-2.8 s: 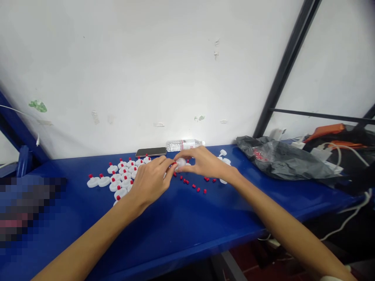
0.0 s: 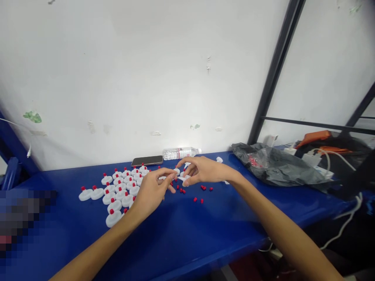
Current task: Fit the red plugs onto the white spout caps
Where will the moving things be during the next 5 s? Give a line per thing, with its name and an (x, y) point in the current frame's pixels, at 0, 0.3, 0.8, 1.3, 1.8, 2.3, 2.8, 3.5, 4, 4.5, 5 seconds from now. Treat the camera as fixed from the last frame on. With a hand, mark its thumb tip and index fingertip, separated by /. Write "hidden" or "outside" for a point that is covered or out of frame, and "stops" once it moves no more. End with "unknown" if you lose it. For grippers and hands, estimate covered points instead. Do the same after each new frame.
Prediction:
white spout cap: (181, 176) (178, 175) (178, 170) (173, 172) (171, 174) (177, 172) hidden hidden hidden hidden hidden
small red plug: (176, 178) (175, 177) (173, 174) (168, 176) (166, 178) hidden hidden hidden hidden hidden hidden
white spout cap: hidden hidden hidden hidden hidden hidden hidden hidden hidden (201, 160) (181, 173)
small red plug: (195, 199) (195, 199) (195, 199) (195, 199) (195, 199) (195, 199) (195, 199) (195, 199) (195, 201) (188, 195) (175, 179)
left hand: (177, 174)/(178, 175) (178, 173)/(178, 175) (175, 171)/(174, 172) (167, 173)/(169, 185) (161, 177)/(166, 187) (170, 175)/(171, 181) (169, 189)/(160, 201) (189, 203)/(197, 194) (190, 205)/(198, 200) (188, 201)/(190, 200) (174, 182)/(176, 179)
right hand: (185, 188)/(177, 171) (180, 188)/(173, 170) (176, 178)/(175, 162) (172, 179)/(168, 170) (169, 183)/(165, 171) (180, 159)/(176, 158) (198, 156)/(199, 158) (210, 172)/(209, 168) (208, 170)/(209, 166) (202, 161)/(201, 158) (182, 183)/(173, 169)

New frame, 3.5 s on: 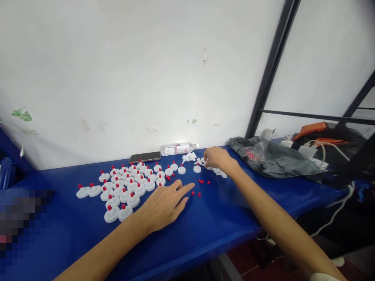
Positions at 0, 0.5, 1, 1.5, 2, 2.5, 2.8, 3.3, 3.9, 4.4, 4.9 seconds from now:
white spout cap: hidden hidden (198, 155) (177, 168) (175, 167) (175, 166) (173, 168) (172, 167) (187, 155) (189, 162) (190, 167)
small red plug: (193, 193) (192, 194) (185, 189) (172, 174) (170, 172) (169, 170) (167, 171) (167, 169) (184, 149) (189, 156) (190, 159)
left hand: (187, 197)/(194, 188) (187, 199)/(195, 194) (185, 195)/(187, 194) (171, 177)/(173, 174) (169, 175)/(171, 171) (168, 173)/(170, 171) (165, 172)/(167, 175) (166, 169)/(167, 171) (169, 176)/(167, 184) (172, 181)/(174, 183) (180, 191)/(182, 187)
right hand: (208, 167)/(206, 162) (205, 164)/(206, 161) (200, 156)/(199, 153) (179, 177)/(170, 164) (174, 179)/(168, 163) (173, 178)/(169, 163) (170, 177)/(169, 167) (170, 174)/(168, 168) (185, 152)/(185, 150) (188, 160)/(188, 158) (188, 157)/(188, 155)

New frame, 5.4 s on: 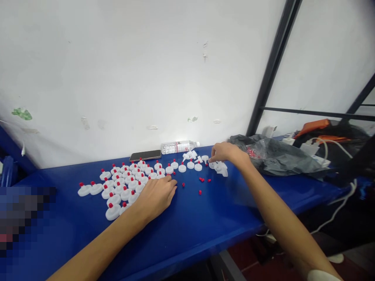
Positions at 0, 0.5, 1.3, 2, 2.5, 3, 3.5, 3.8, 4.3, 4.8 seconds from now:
white spout cap: hidden (210, 163) (189, 149) (173, 165) (172, 164) (172, 162) (169, 168) (169, 168) (179, 162) (183, 171)
small red plug: hidden hidden (174, 176) (166, 167) (166, 165) (165, 165) (163, 170) (163, 170) (174, 159) (182, 167)
left hand: (175, 186)/(176, 187) (174, 186)/(173, 189) (173, 180)/(172, 183) (165, 168)/(167, 168) (169, 165)/(167, 166) (167, 163)/(167, 166) (159, 170)/(161, 179) (158, 171)/(162, 177) (167, 175)/(170, 175) (164, 181)/(164, 187)
right hand: (211, 162)/(214, 160) (209, 162)/(211, 162) (188, 144)/(185, 149) (174, 168)/(171, 164) (173, 167)/(169, 162) (172, 170)/(170, 160) (171, 176)/(169, 167) (170, 175)/(168, 166) (177, 167)/(175, 162) (183, 174)/(182, 168)

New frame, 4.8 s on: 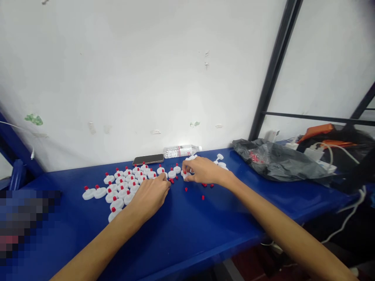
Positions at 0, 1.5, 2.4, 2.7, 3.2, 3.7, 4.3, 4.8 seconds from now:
white spout cap: hidden (195, 155) (182, 175) (179, 167) (176, 169) (175, 173) (183, 171) (178, 188)
small red plug: hidden (177, 177) (176, 174) (173, 172) (171, 171) (169, 176) hidden hidden
left hand: (167, 186)/(166, 192) (174, 180)/(179, 175) (174, 178)/(178, 175) (171, 176)/(175, 171) (168, 174)/(171, 172) (163, 178)/(165, 185) (177, 179)/(180, 177) (173, 185)/(176, 187)
right hand: (186, 179)/(184, 172) (194, 155)/(196, 157) (180, 185)/(178, 174) (177, 174)/(177, 162) (173, 171)/(172, 168) (174, 181)/(168, 171) (183, 173)/(179, 170) (212, 161)/(219, 163)

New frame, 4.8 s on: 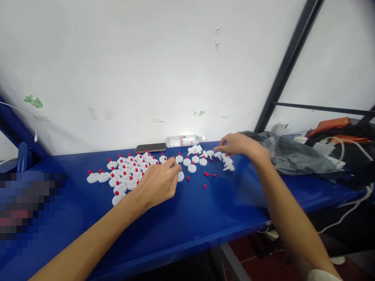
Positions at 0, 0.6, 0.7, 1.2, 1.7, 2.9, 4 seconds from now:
white spout cap: hidden hidden hidden (224, 147) (205, 145) (181, 157) (182, 161)
small red plug: (188, 178) (188, 178) hidden hidden hidden (176, 160) (177, 164)
left hand: (175, 173)/(178, 175) (185, 179)/(183, 178) (187, 182)/(192, 176) (183, 182)/(188, 183) (184, 176)/(186, 177) (178, 162)/(177, 162) (178, 164)/(177, 166)
right hand: (215, 151)/(222, 153) (231, 169)/(232, 166) (230, 169)/(231, 165) (224, 150)/(221, 145) (206, 148)/(202, 144) (183, 161)/(179, 155) (182, 167)/(176, 159)

